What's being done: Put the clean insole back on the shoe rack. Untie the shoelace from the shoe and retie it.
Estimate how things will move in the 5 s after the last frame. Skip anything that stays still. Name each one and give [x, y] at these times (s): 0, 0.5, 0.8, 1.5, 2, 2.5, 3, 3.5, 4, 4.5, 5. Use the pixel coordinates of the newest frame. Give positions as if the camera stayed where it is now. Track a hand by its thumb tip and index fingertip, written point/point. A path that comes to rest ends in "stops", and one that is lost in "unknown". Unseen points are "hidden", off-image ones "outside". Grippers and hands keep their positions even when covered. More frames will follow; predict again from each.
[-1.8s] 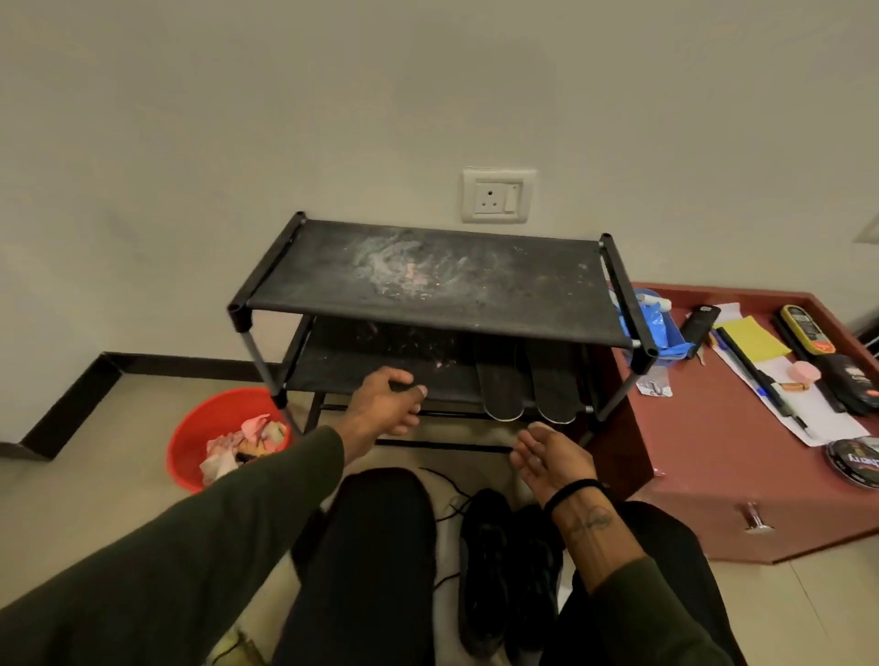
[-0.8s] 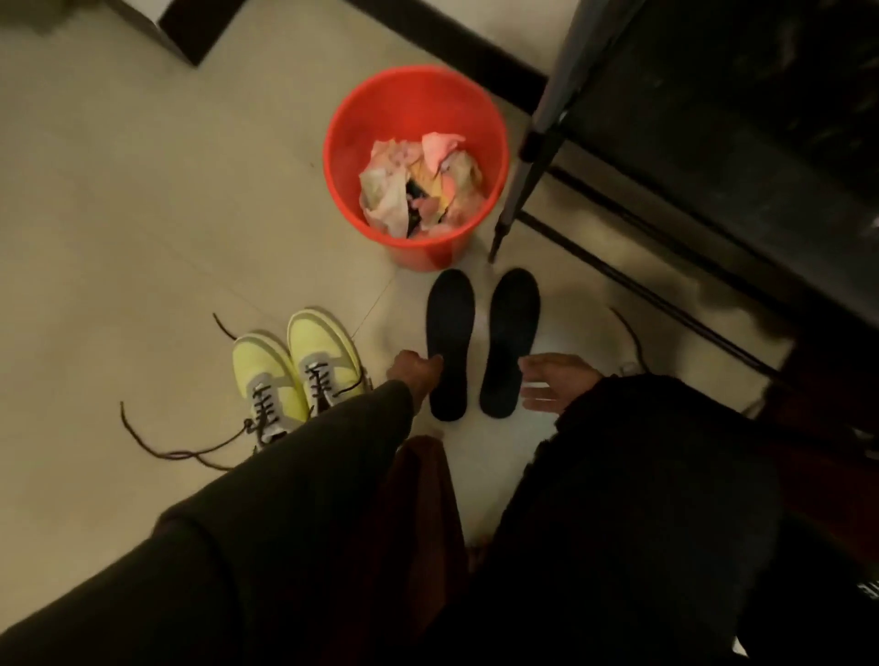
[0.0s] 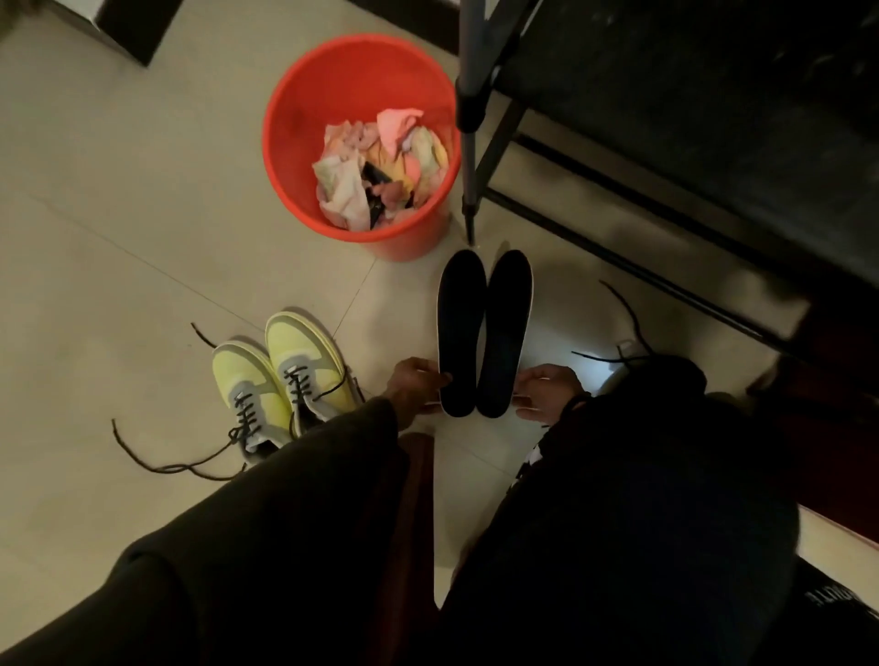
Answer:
black insole with white underside: [460, 332] [452, 307] [454, 299] [693, 389] [747, 194] [641, 55] [643, 1] [651, 35] stops
black insole with white underside: [505, 332] [526, 320] [584, 337] hidden outside [870, 138] [839, 110] [846, 136] stops
black lace-up sneaker: [707, 521] [707, 521] [707, 521] [707, 521] [707, 521] [707, 521] [707, 521] [707, 521] [707, 490] [718, 523] outside
left hand: [450, 378]/[439, 375] [431, 325]/[429, 315] [439, 253]/[435, 282] unknown
right hand: [512, 393]/[514, 386] [539, 341]/[543, 332] [675, 276]/[644, 313] unknown

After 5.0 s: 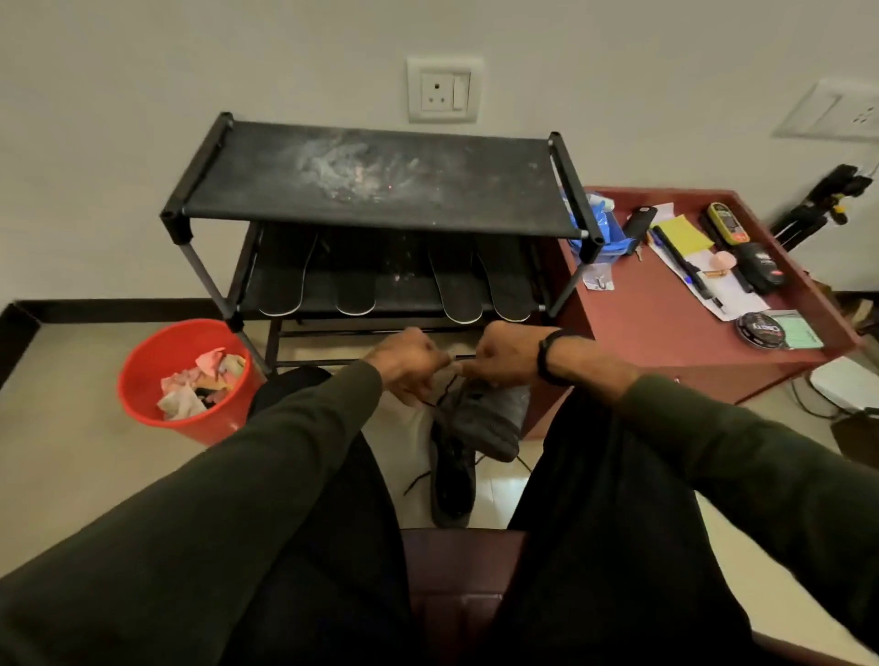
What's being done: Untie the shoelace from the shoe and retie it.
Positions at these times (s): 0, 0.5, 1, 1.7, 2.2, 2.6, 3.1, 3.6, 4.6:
black lace-up sneaker: [490, 409] [673, 367] [714, 345] [685, 314] [664, 336] [656, 334] stops
left hand: [451, 352]/[444, 367] [649, 265]/[606, 278] [702, 320]/[678, 270] [665, 320]/[660, 298] [651, 329]/[645, 309] [636, 328]/[631, 311] [653, 303]/[661, 300] [656, 304]/[655, 307] [656, 302]/[654, 305]
right hand: [450, 367]/[495, 383] [652, 362]/[723, 345] [705, 383]/[719, 372] [648, 364]/[655, 361] [665, 342]/[683, 320] [674, 347]/[693, 311] [677, 315]/[665, 314] [670, 312]/[673, 311] [667, 310]/[663, 314]

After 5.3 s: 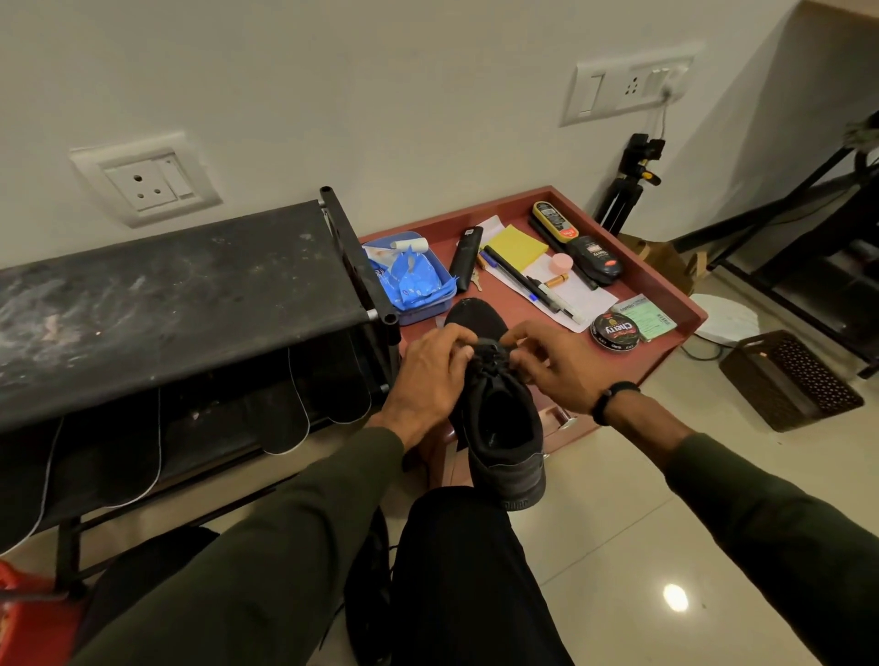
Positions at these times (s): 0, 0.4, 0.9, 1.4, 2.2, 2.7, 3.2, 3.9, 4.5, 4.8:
black lace-up sneaker: [497, 405] [497, 405] [496, 406] [489, 401] [485, 398] [489, 396] [482, 421] [474, 454] [485, 440] [485, 417]
left hand: [471, 348]/[477, 347] [473, 349]/[473, 361] [467, 349]/[472, 354] [492, 393]/[440, 400] [440, 364]/[460, 368] [441, 356]/[454, 370] [440, 119]/[468, 133] outside [543, 292]/[520, 307] [492, 275]/[492, 281]
right hand: [513, 353]/[502, 351] [515, 350]/[512, 356] [498, 345]/[499, 353] [491, 383]/[511, 348] [529, 367]/[545, 361] [569, 346]/[582, 338] [573, 147]/[599, 145] outside [553, 71]/[550, 74] [582, 207]/[592, 191]

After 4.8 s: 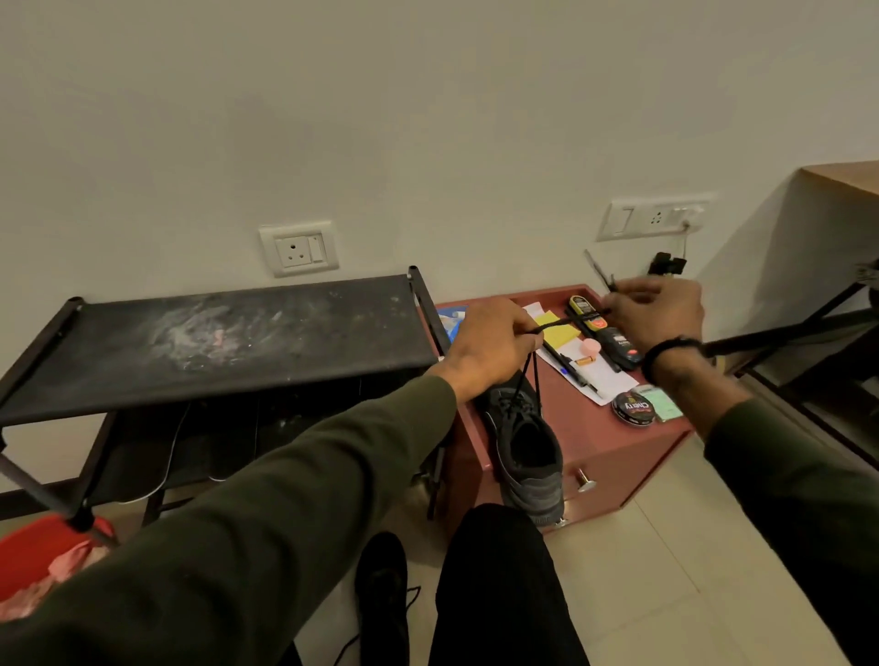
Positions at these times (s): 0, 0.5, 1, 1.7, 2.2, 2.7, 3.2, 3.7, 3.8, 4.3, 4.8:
black lace-up sneaker: [522, 444] [523, 440] [523, 440] [519, 438] [520, 439] [522, 438] [519, 436] [518, 434] [517, 438] [520, 473] [419, 617]
left hand: [539, 337]/[538, 342] [514, 331]/[519, 335] [518, 419]/[516, 425] [513, 415]/[516, 398] [523, 426]/[520, 420] [525, 429]/[513, 389] [516, 429]/[502, 399] [512, 428]/[495, 410] [507, 427]/[498, 414] [506, 412]/[496, 403] [384, 570]/[378, 558]
right hand: [605, 301]/[614, 291] [535, 371]/[517, 367] [542, 405]/[540, 398] [525, 437]/[529, 431] [519, 425]/[541, 398] [547, 450]/[534, 433] [536, 445]/[536, 436] [519, 414]/[535, 416] [517, 408]/[528, 419] [530, 394]/[545, 391] [394, 537]/[395, 525]

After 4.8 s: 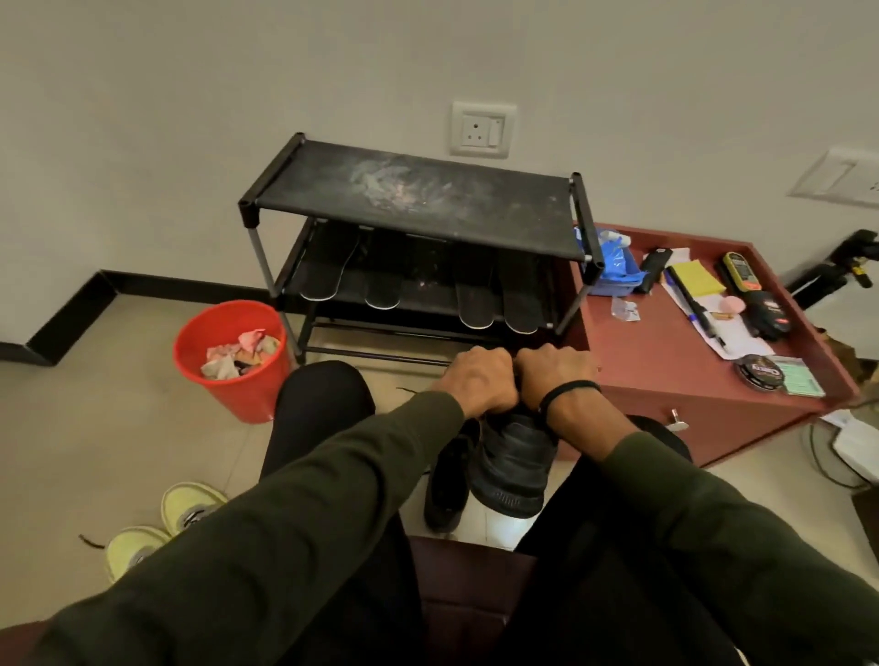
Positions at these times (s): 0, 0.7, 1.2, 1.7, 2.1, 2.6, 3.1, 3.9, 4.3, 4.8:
black lace-up sneaker: [515, 442] [506, 452] [503, 461] [499, 449] [495, 454] [487, 475] stops
black lace-up sneaker: [449, 481] [449, 481] [455, 449] [453, 432] [439, 418] [471, 399] [558, 402] [682, 355] [664, 356] [667, 353]
left hand: [507, 390]/[501, 384] [508, 417]/[489, 428] [464, 519]/[453, 499] [460, 463]/[454, 452] [466, 417]/[454, 408] [497, 390]/[487, 381] [576, 330]/[550, 313] [673, 357]/[677, 321] [681, 350]/[661, 330] [682, 333]/[674, 326]
right hand: [521, 370]/[518, 367] [495, 447]/[508, 438] [500, 458]/[513, 448] [493, 448]/[505, 442] [488, 465]/[506, 453] [486, 378]/[494, 404] [587, 367]/[594, 386] [707, 368]/[722, 329] [686, 358]/[695, 347] [716, 342]/[710, 339]

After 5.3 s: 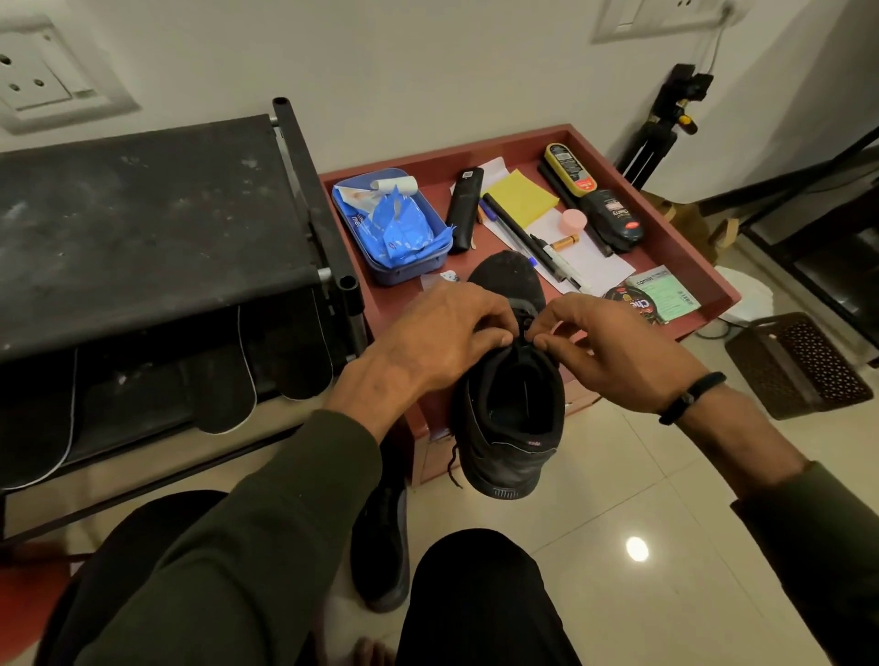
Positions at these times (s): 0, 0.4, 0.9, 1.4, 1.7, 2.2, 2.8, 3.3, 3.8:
left hand: [509, 333]/[519, 328] [502, 319]/[500, 323] [498, 328]/[507, 324] [490, 313]/[491, 317] [491, 319]/[499, 313] [479, 302]/[488, 305] [481, 293]/[465, 297] [496, 392]/[471, 363] [503, 315]/[479, 370]
right hand: [542, 337]/[533, 340] [541, 328]/[536, 333] [538, 336]/[530, 333] [542, 327]/[535, 325] [525, 320]/[514, 308] [538, 299]/[529, 302] [517, 337]/[529, 311] [526, 346]/[556, 338] [527, 343]/[536, 307]

